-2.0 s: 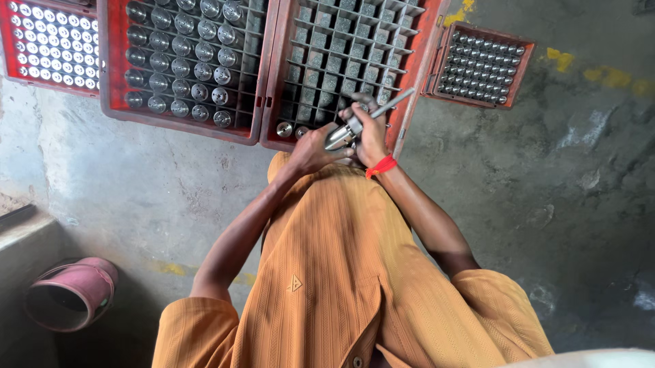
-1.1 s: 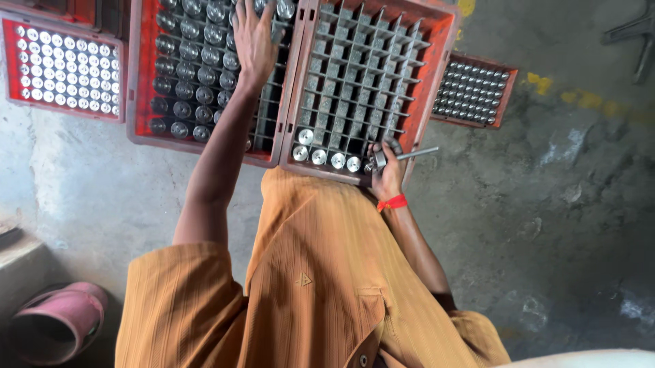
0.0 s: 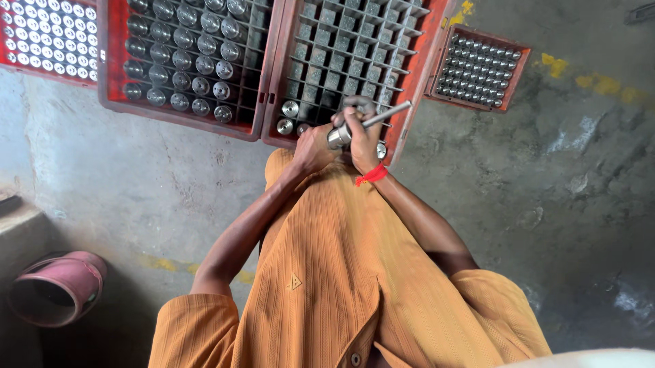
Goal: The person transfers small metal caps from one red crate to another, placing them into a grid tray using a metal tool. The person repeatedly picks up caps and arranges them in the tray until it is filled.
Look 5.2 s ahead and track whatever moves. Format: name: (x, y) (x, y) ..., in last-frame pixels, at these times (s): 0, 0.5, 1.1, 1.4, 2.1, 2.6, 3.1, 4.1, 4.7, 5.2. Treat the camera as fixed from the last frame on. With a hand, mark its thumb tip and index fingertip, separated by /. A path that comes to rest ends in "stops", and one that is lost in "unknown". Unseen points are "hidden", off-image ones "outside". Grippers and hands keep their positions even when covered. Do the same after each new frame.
metal gauge tool with rod handle: (363, 125) (395, 119) (391, 150) (391, 158) (367, 117) (399, 117) (384, 127) (377, 128) (402, 130) (386, 128)
shiny metal cap: (337, 137) (305, 112) stops
shiny metal cap: hidden hidden hidden outside (335, 128) (326, 117) stops
shiny metal cap: (221, 90) (221, 90) (221, 90) (221, 90) (221, 90) (221, 90) (220, 91) (351, 141) (344, 122) (344, 122)
left hand: (340, 147)/(336, 135) (294, 131)/(308, 115) unknown
right hand: (347, 108)/(347, 102) (382, 104)/(384, 99) (384, 133)/(386, 127) (382, 143)/(385, 137) (353, 99)/(356, 93) (389, 101)/(390, 95) (373, 112)/(374, 108) (363, 112)/(364, 107) (393, 114)/(394, 108) (376, 114)/(377, 109)

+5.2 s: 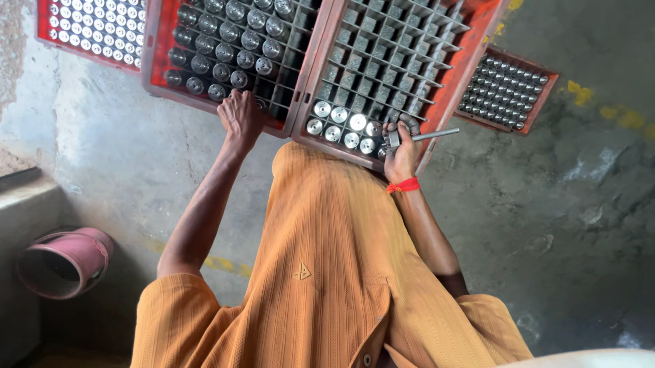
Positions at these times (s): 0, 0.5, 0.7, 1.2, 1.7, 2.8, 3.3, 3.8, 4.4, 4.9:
metal gauge tool with rod handle: (409, 138) (402, 145) (399, 134) (403, 138) (429, 144) (401, 128) (411, 137) (437, 149) (420, 145) (401, 128)
shiny metal cap: (256, 105) (251, 74) (342, 117) (386, 152) (389, 135) hidden (392, 134) stops
shiny metal cap: (264, 65) (264, 65) (264, 65) (264, 65) (264, 65) (349, 122) (383, 149) (407, 145) stops
shiny metal cap: (271, 48) (271, 48) (271, 48) (271, 48) (271, 48) (271, 48) (271, 48) (271, 48) (271, 51) (349, 123)
left hand: (272, 117)/(252, 109) (261, 80)/(250, 64) (345, 120)/(344, 109) (382, 170)/(376, 155) (350, 152)/(374, 138) (353, 130)/(351, 115) (384, 169)/(380, 148) (365, 152)/(382, 142) (280, 60)/(267, 35) (354, 130)/(349, 112)
right hand: (401, 123)/(402, 119) (391, 132)/(391, 125) (387, 116)/(388, 111) (388, 126)/(387, 119) (420, 128)/(424, 121) (389, 113)/(391, 107) (400, 122)/(400, 117) (429, 132)/(433, 126) (413, 130)/(415, 125) (389, 112)/(391, 106)

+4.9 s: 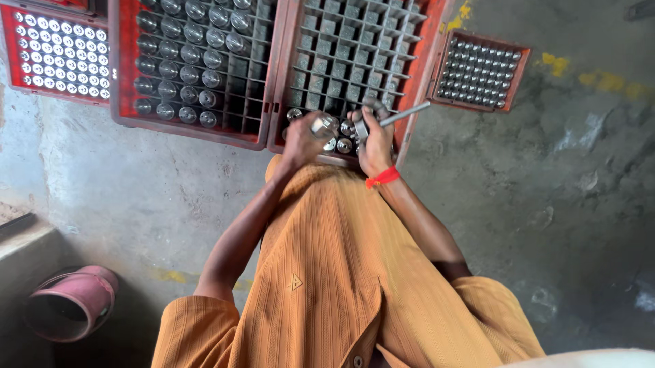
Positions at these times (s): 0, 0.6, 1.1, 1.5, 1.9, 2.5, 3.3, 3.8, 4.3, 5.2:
metal gauge tool with rod handle: (379, 124) (406, 132) (397, 154) (398, 135) (397, 145) (376, 126) (404, 135) (383, 140) (377, 124) (409, 127)
shiny metal cap: (324, 126) (327, 132) (297, 98) stops
shiny metal cap: (235, 42) (235, 42) (235, 42) (235, 42) (224, 57) (348, 137) (317, 102) stops
shiny metal cap: (241, 20) (241, 20) (241, 20) (241, 20) (241, 20) (241, 20) (241, 20) (243, 23) (325, 121) (331, 106)
left hand: (333, 132)/(326, 115) (329, 142)/(322, 122) (264, 100)/(270, 85) (255, 47)/(229, 18) (248, 64)/(225, 43) (348, 146)/(347, 130) (286, 102)/(299, 92) (263, 23)/outside (333, 127)/(330, 110) (314, 122)/(333, 106)
right hand: (364, 109)/(366, 104) (395, 119)/(396, 110) (388, 156)/(393, 132) (402, 138)/(401, 109) (387, 128)/(387, 122) (364, 107)/(366, 101) (397, 117)/(399, 111) (377, 126)/(367, 131) (363, 109)/(363, 103) (400, 110)/(401, 105)

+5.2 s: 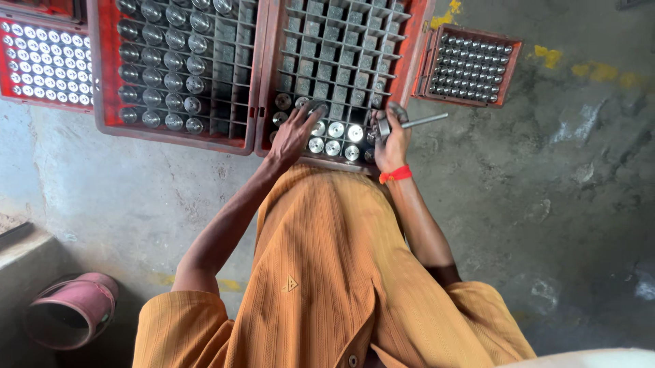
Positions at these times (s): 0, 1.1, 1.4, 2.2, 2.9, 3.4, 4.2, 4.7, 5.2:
metal gauge tool with rod handle: (399, 126) (370, 132) (369, 122) (402, 131) (386, 152) (372, 120) (416, 128) (403, 155) (390, 156)
shiny metal cap: (223, 5) (286, 87) (336, 142) (341, 113) stops
shiny metal cap: hidden hidden hidden hidden outside (322, 132) (355, 116) (360, 116) (360, 116)
left hand: (304, 124)/(322, 107) (301, 85)/(302, 88) (342, 155)/(338, 140) (310, 127)/(333, 108) outside (332, 140)/(324, 120) (336, 133)/(358, 116) outside outside
right hand: (390, 110)/(391, 104) (359, 118)/(358, 117) (355, 107)/(357, 104) (391, 116)/(393, 110) (382, 136)/(375, 139) (358, 106)/(359, 104) (407, 112)/(410, 108) (394, 139)/(397, 134) (382, 142)/(383, 137)

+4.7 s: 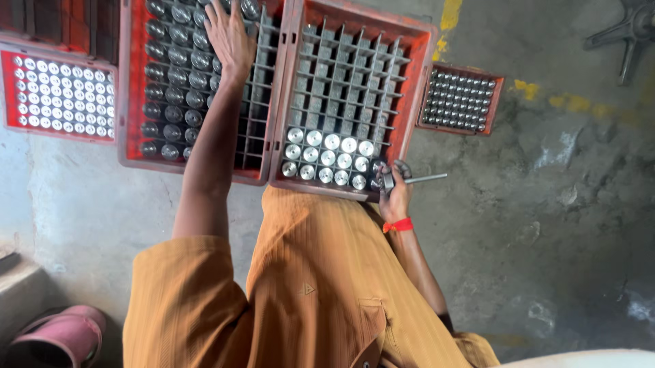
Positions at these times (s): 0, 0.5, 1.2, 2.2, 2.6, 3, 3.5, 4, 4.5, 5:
metal gauge tool with rod handle: (402, 181) (390, 183) (374, 163) (402, 166) (388, 171) (370, 151) (379, 152) (395, 159) (382, 160) (368, 159)
shiny metal cap: (249, 8) (236, 21) (352, 176) (384, 149) stops
shiny metal cap: (217, 118) (217, 118) (217, 118) (217, 118) (199, 126) (328, 165) (349, 173) (296, 119) stops
shiny metal cap: (208, 137) (208, 137) (208, 137) (208, 137) (208, 137) (208, 137) (208, 137) (208, 137) (213, 138) (300, 145)
left hand: (258, 15)/outside (244, 41)/(241, 24) (358, 194)/(354, 178) (224, 123)/(202, 107) (218, 127)/(196, 112) (335, 172)/(326, 151) (354, 187)/(347, 164) (286, 137)/(300, 115) (224, 138)/(208, 128) (315, 146)/(304, 130)
right hand: (394, 167)/(396, 162) (382, 169)/(383, 164) (358, 151)/(357, 146) (393, 153)/(393, 149) (376, 159)/(377, 154) (356, 138)/(357, 133) (368, 141)/(368, 135) (384, 145)/(387, 141) (371, 150)/(371, 146) (358, 146)/(358, 141)

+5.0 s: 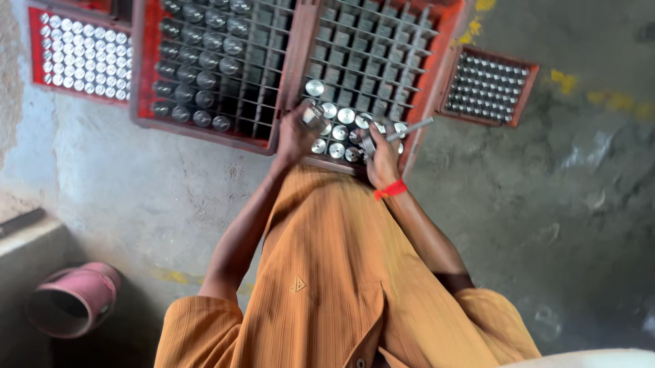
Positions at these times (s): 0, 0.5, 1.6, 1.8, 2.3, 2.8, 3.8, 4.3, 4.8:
metal gauge tool with rod handle: (384, 140) (388, 139) (399, 145) (399, 153) (386, 131) (395, 136) (406, 148) (388, 134) (393, 136)
shiny metal cap: (313, 118) (364, 152) (332, 93) stops
shiny metal cap: (221, 124) hidden (225, 122) (206, 122) (333, 136) (362, 151) (349, 97) stops
shiny metal cap: (229, 65) (229, 65) (229, 65) (229, 65) (229, 65) (229, 65) (231, 67) (329, 124) (365, 152)
left hand: (329, 122)/(319, 105) (367, 170)/(359, 152) (231, 119)/(222, 116) (224, 132)/(208, 120) (342, 146)/(334, 126) (363, 171)/(360, 160) (248, 74)/(227, 58) (342, 129)/(337, 117) (370, 171)/(366, 153)
right hand: (374, 126)/(375, 120) (373, 126)/(373, 122) (388, 132)/(389, 127) (388, 140)/(389, 137) (373, 118)/(373, 113) (383, 124)/(384, 117) (396, 135)/(399, 129) (376, 121)/(378, 113) (381, 124)/(381, 117)

